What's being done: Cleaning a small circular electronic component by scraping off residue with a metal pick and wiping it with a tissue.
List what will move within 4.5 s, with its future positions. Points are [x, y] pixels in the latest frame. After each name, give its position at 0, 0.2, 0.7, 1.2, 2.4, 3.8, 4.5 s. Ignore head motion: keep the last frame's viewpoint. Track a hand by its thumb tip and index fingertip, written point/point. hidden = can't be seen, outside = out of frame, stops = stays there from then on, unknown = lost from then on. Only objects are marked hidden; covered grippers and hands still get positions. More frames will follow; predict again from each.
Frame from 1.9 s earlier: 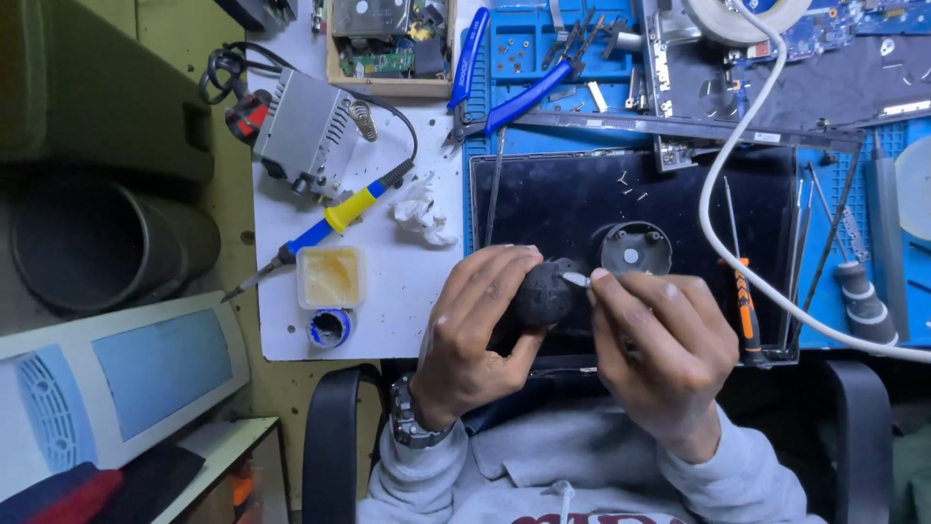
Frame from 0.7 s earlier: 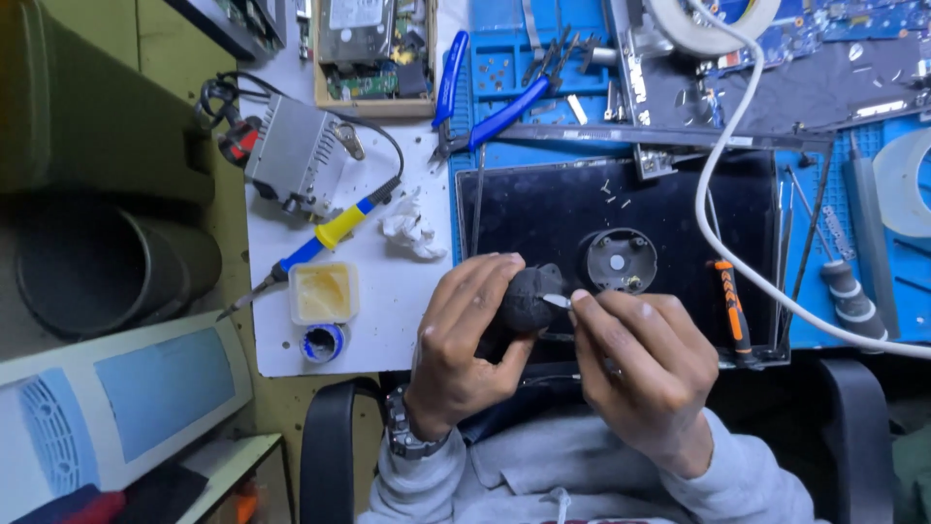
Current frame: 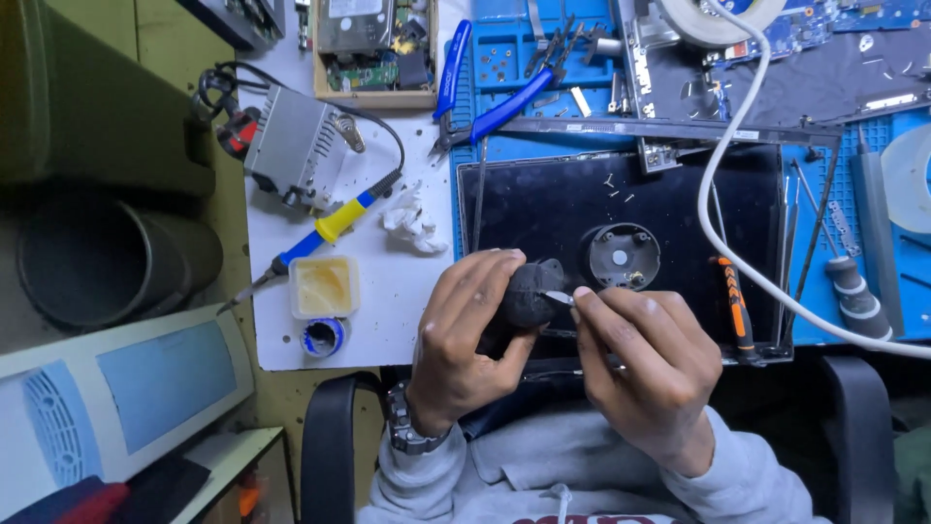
metal scalpel-like pick: [569, 300] [571, 282] [572, 291] [577, 290] [570, 276] [562, 299] [565, 304]
right hand: [582, 300]/[577, 293] [584, 283]/[580, 275] [582, 291]/[578, 287] [584, 290]/[584, 284] [582, 279]/[577, 271] [570, 298]/[571, 295] [577, 301]/[571, 297]

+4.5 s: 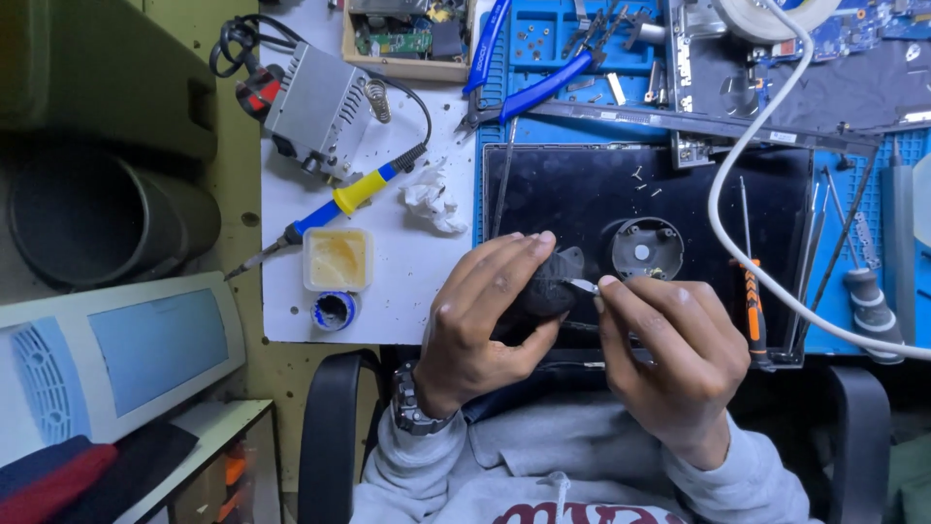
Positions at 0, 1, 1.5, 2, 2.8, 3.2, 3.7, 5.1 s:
metal scalpel-like pick: [595, 290] [591, 274] [587, 298] [589, 267] [591, 276] [599, 281] [597, 291] [595, 265]
right hand: [607, 288]/[602, 283] [602, 275]/[598, 270] [600, 296]/[597, 292] [605, 267]/[597, 263] [604, 275]/[601, 269] [612, 282]/[610, 277] [614, 291]/[611, 289] [610, 262]/[608, 260]

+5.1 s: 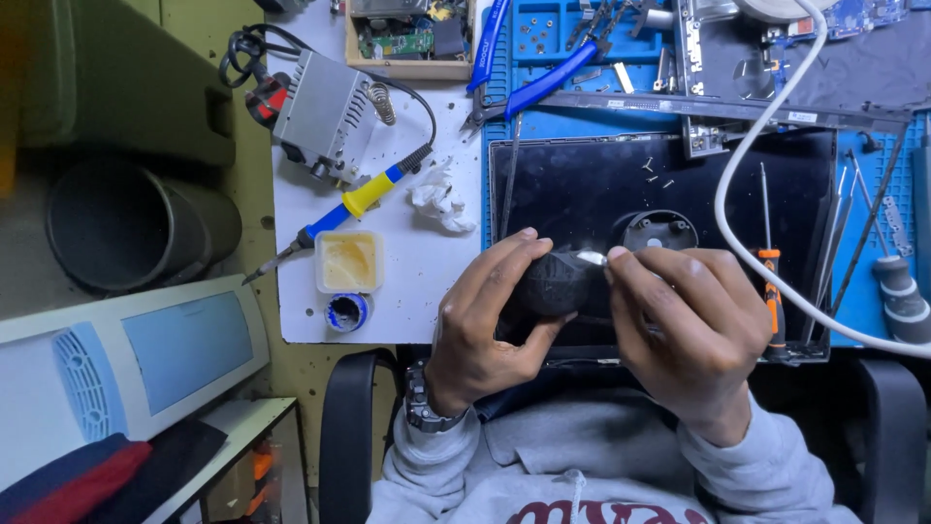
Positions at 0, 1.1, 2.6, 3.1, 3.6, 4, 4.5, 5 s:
metal scalpel-like pick: [602, 261] [605, 288] [606, 269] [605, 268] [612, 274] [610, 277] [605, 279] [603, 272]
left hand: [565, 305]/[543, 245] [573, 309]/[538, 252] [580, 296]/[536, 226] [581, 296]/[542, 227] [581, 294]/[543, 222] [577, 293]/[544, 226] stops
right hand: [618, 257]/[615, 256] [616, 289]/[616, 282] [622, 263]/[617, 260] [620, 263]/[617, 262] [622, 269]/[621, 268] [625, 273]/[619, 270] [617, 275]/[612, 273] [620, 268]/[611, 264]

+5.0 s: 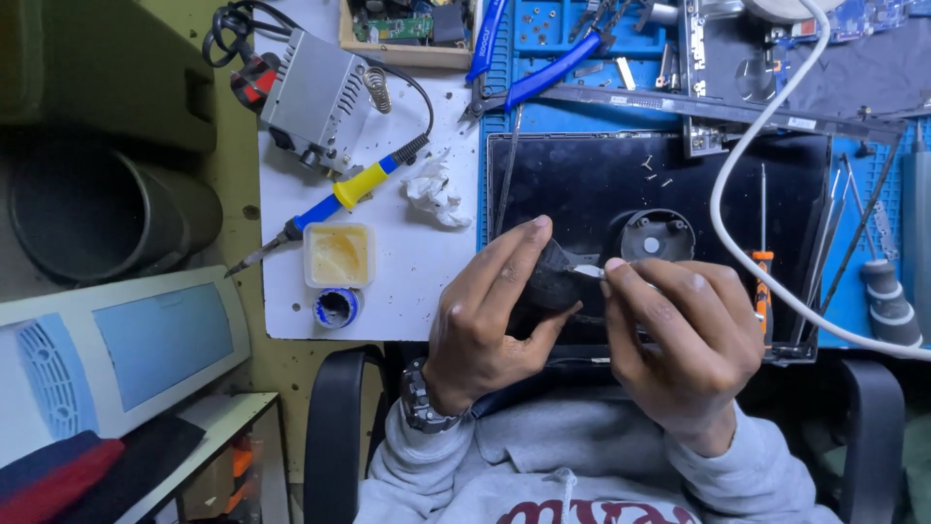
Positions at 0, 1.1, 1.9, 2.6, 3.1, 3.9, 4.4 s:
black rounded plastic housing: [554, 278] [536, 258] stops
metal scalpel-like pick: [601, 272] [638, 289] [638, 345] [593, 336] [582, 355] [647, 347] [678, 329]
crumpled white tissue: [438, 194] [438, 194] [486, 266] [553, 316] [553, 337] [443, 255] [417, 220]
left hand: [571, 292]/[547, 228] [554, 313]/[493, 223] [503, 305]/[450, 236] [583, 374]/[529, 264] [587, 352]/[563, 344] [466, 269]/[460, 277] [545, 297]/[514, 233]
right hand: [617, 268]/[610, 265] [654, 293]/[650, 281] [656, 357]/[652, 333] [606, 361]/[611, 331] [594, 378]/[596, 362] [663, 362]/[649, 330] [691, 346]/[671, 311]

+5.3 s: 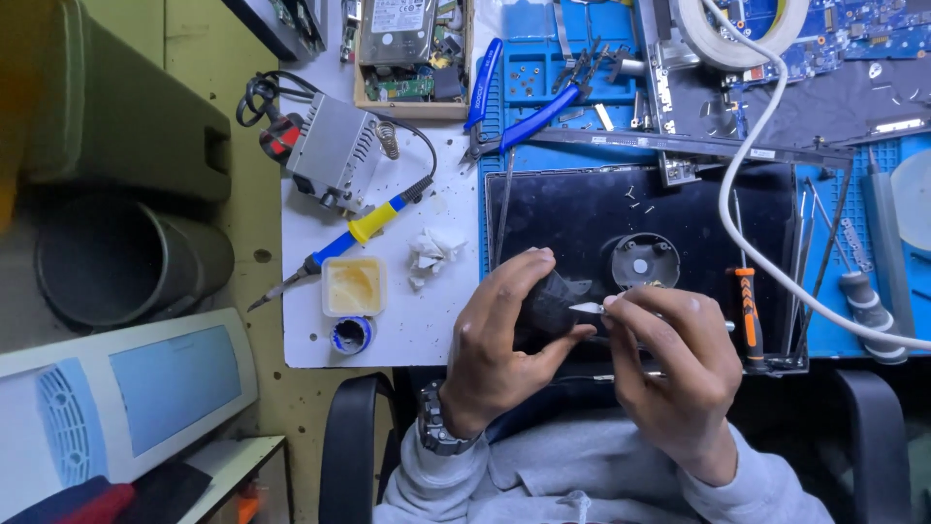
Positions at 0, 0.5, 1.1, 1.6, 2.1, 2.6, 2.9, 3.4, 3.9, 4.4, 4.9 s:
metal scalpel-like pick: [601, 309] [590, 293] [593, 285] [582, 282] [583, 295] [586, 293] [585, 308] [594, 291] [593, 285] [585, 284] [588, 278]
left hand: [590, 328]/[550, 264] [581, 308]/[538, 262] [588, 313]/[544, 264] [589, 332]/[546, 262] [587, 332]/[544, 264] [587, 329]/[547, 265] [588, 329]/[544, 264] [594, 315]/[547, 260] [592, 318]/[547, 261] stops
right hand: [617, 309]/[612, 304] [605, 288]/[599, 285] [609, 281]/[602, 278] [619, 284]/[589, 276] [644, 304]/[587, 284] [647, 310]/[591, 282] [644, 306]/[591, 299] [627, 298]/[601, 289] [629, 296]/[600, 283] [629, 291]/[592, 284] [625, 285]/[596, 277]

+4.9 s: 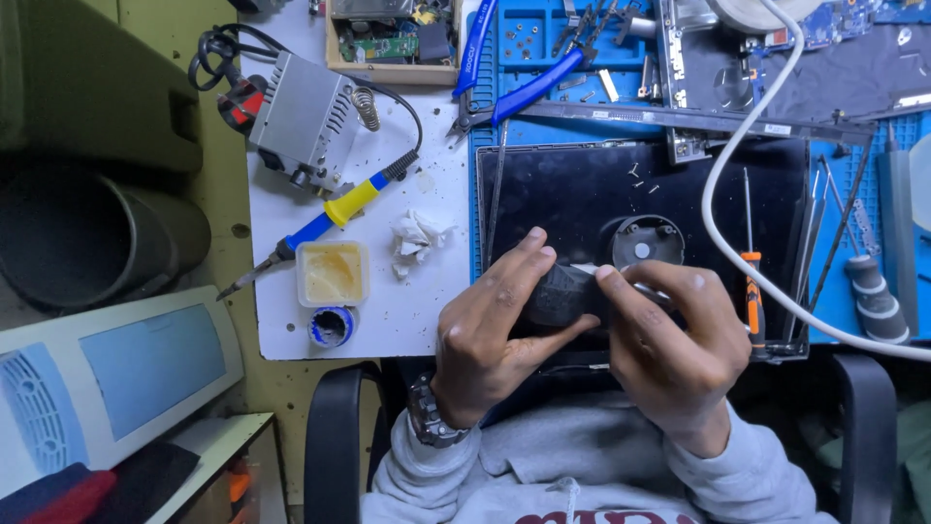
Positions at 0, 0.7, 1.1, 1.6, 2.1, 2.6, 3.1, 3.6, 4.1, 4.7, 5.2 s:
metal scalpel-like pick: [595, 271] [605, 288] [615, 278] [614, 283] [611, 283] [609, 283] [606, 280] [601, 287] [598, 288] [602, 272] [601, 269]
right hand: [636, 278]/[605, 270] [633, 298]/[614, 284] [644, 288]/[624, 274] [636, 292]/[622, 281] [634, 292]/[621, 280] [631, 291]/[617, 279] [625, 287]/[615, 280] [620, 293]/[609, 286] [615, 295]/[605, 288] [622, 281]/[611, 273] [623, 277]/[610, 272]

